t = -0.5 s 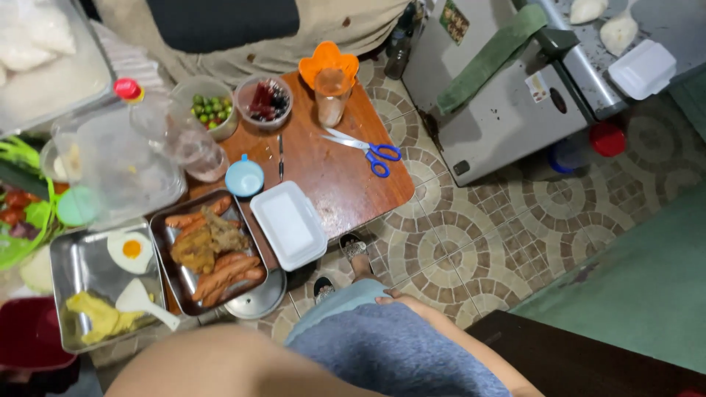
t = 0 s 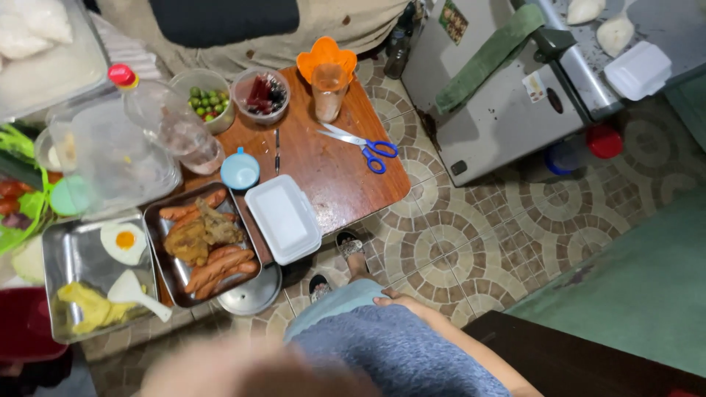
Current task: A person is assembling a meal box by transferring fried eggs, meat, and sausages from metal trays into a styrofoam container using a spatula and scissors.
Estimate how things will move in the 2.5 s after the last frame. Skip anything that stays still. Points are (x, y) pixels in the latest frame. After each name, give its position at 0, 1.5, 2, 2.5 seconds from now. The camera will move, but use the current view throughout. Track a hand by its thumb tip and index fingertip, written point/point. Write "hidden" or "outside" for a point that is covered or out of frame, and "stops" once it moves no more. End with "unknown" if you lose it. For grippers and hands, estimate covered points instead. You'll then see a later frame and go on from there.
left hand: (398, 177)/(419, 213) (363, 199)/(358, 169) unknown
right hand: (377, 298)/(384, 288) (665, 90)/(650, 106) (661, 87)/(653, 93) (663, 80)/(659, 85)

